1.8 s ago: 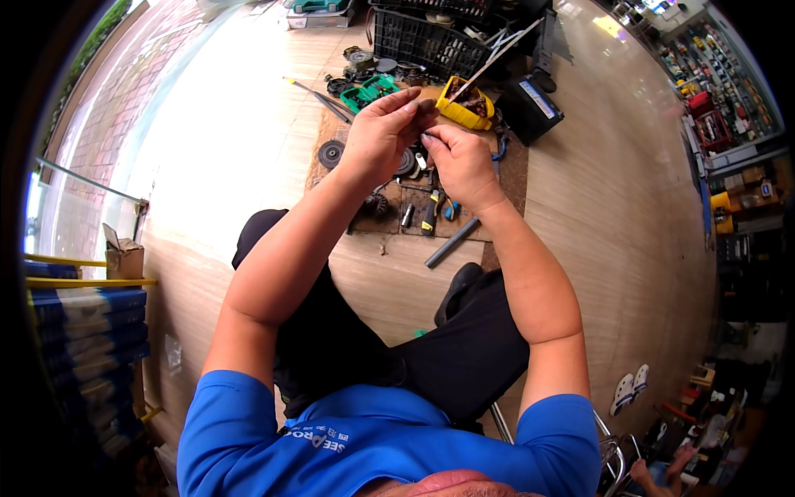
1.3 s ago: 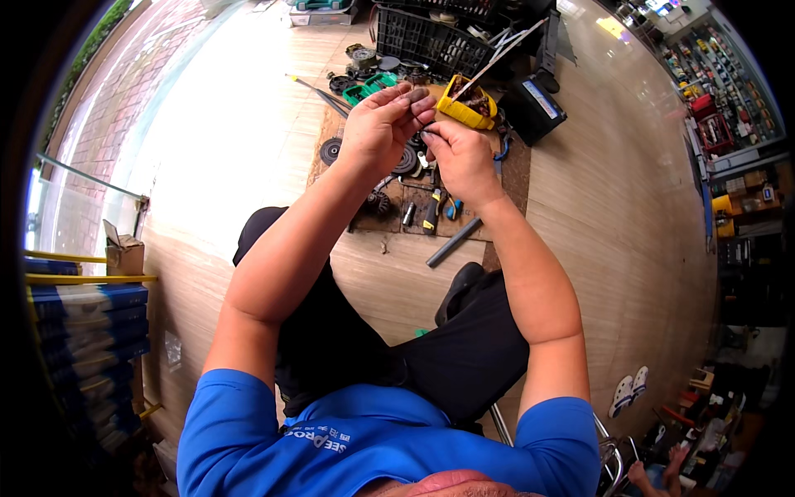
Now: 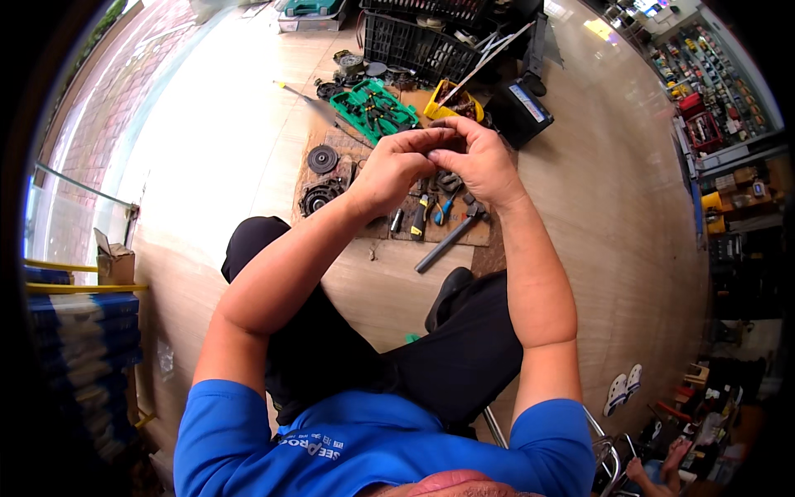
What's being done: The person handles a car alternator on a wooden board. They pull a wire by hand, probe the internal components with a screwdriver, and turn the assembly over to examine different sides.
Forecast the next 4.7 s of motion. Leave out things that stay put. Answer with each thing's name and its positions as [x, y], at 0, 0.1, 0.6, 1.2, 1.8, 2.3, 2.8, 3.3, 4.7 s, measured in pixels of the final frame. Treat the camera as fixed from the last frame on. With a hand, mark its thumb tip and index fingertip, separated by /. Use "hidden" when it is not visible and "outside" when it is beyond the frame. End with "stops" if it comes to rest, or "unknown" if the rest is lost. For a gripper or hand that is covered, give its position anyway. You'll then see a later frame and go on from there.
thin wire: [434, 144] [433, 144] [423, 128] [417, 123] [395, 114] [434, 143] [436, 163] [432, 145] [427, 143]
left hand: [431, 164]/[454, 136] [431, 159]/[452, 134] [424, 133]/[437, 124] [410, 117]/[424, 109] [378, 93]/[394, 82] [420, 141]/[438, 147] [423, 165]/[428, 166] [423, 156]/[425, 150] [432, 153]/[439, 152]
right hand: [432, 152]/[429, 131] [433, 153]/[430, 132] [431, 156]/[427, 126] [426, 150]/[426, 112] [419, 145]/[415, 144] [444, 142]/[447, 139] [446, 162]/[453, 161] [443, 147]/[449, 146] [428, 136]/[423, 137]

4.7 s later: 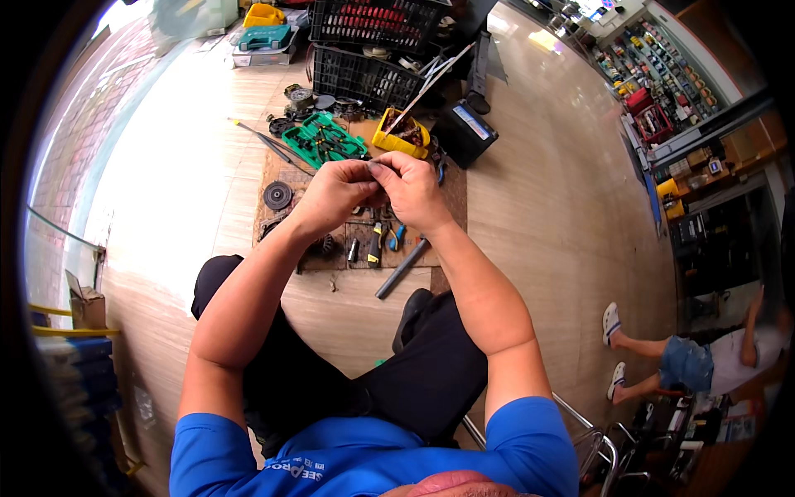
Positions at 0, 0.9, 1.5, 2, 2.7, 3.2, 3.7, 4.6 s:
thin wire: [373, 174] [348, 155] [348, 153] [368, 167] [377, 182] [357, 160] stops
left hand: [378, 183]/[385, 181] [336, 139]/[345, 126] [330, 136]/[345, 127] [355, 154]/[372, 154] [369, 199]/[375, 191] [353, 154]/[356, 140] [347, 153]/[345, 133] [349, 151]/[352, 132]
right hand: [373, 167]/[369, 168] [356, 173]/[348, 178] [369, 179]/[357, 174] [380, 188]/[373, 182] [383, 176]/[387, 172] [360, 181]/[358, 173] [355, 182]/[354, 178] [357, 181]/[352, 178]

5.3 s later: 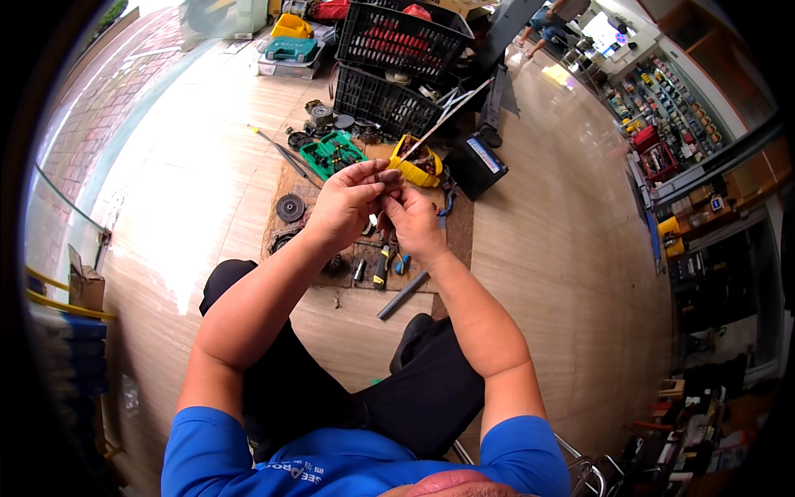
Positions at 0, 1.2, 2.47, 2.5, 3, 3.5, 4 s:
thin wire: [381, 188] [382, 184] [400, 205] [400, 207] [391, 193] [371, 178] [359, 167]
left hand: [379, 184]/[387, 163] [379, 182]/[387, 168] [389, 215]/[402, 215] [389, 220]/[400, 220] [386, 195]/[393, 191] [359, 158]/[368, 150] [340, 139]/[352, 130]
right hand: [383, 195]/[379, 200] [381, 200]/[381, 198] [408, 202]/[413, 198] [410, 201]/[414, 197] [403, 198]/[404, 193] [379, 203]/[377, 197] [388, 204]/[378, 203]

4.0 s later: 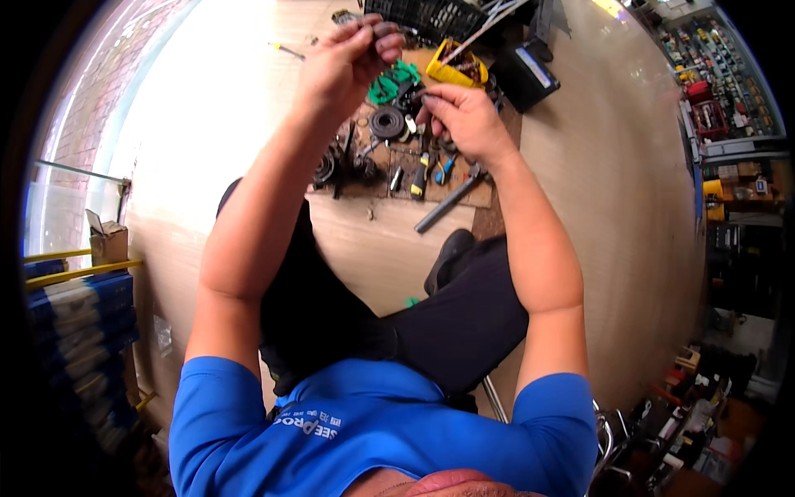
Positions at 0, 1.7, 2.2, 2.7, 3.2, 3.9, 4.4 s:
thin wire: [391, 60] [438, 84] [439, 72] [412, 70] [396, 65] [428, 102] [413, 74]
left hand: [366, 29]/[381, 20] [430, 78]/[438, 69] [432, 69]/[439, 58] [387, 39]/[392, 32] [379, 38]/[392, 30] [418, 120]/[426, 121] [406, 64]/[418, 60]
right hand: [428, 102]/[416, 101] [424, 92]/[428, 84] [435, 83]/[435, 84] [425, 90]/[426, 87] [414, 95]/[413, 94] [441, 98]/[445, 94] [421, 97]/[421, 91]

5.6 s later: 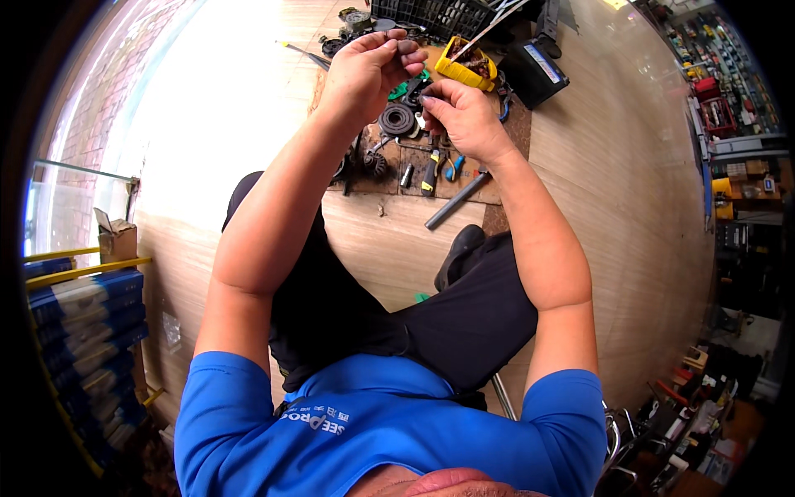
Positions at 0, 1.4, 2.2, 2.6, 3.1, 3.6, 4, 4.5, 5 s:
thin wire: [407, 70] [440, 99] [403, 71] [420, 69] [445, 90] [447, 85] [453, 80] [454, 81] [461, 84]
left hand: [392, 40]/[405, 33] [426, 112]/[435, 114] [385, 37]/[399, 37] [404, 45]/[419, 47] [440, 91]/[443, 102] [442, 91]/[438, 99] [447, 91]/[442, 94] [451, 86]/[450, 101] [456, 90]/[460, 102]
right hand: [423, 100]/[418, 103] [459, 91]/[464, 92] [420, 104]/[413, 110] [429, 96]/[417, 95] [451, 91]/[439, 83] [454, 83]/[454, 87] [464, 70]/[464, 82] [465, 75]/[455, 76] [469, 70]/[460, 80]

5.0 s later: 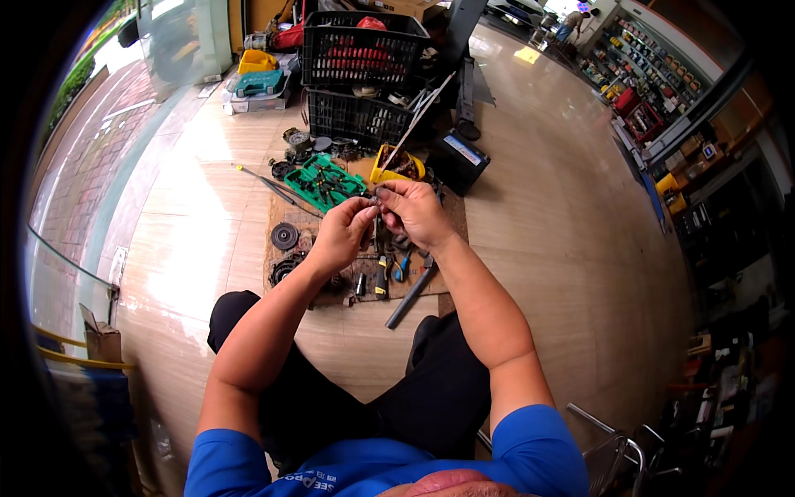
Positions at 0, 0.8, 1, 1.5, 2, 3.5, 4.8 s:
left hand: [374, 207]/[380, 216] [374, 213]/[375, 227] [376, 215]/[375, 233] [376, 218]/[373, 225] [375, 218]/[368, 225] [378, 220]/[378, 223] [378, 220]/[370, 223]

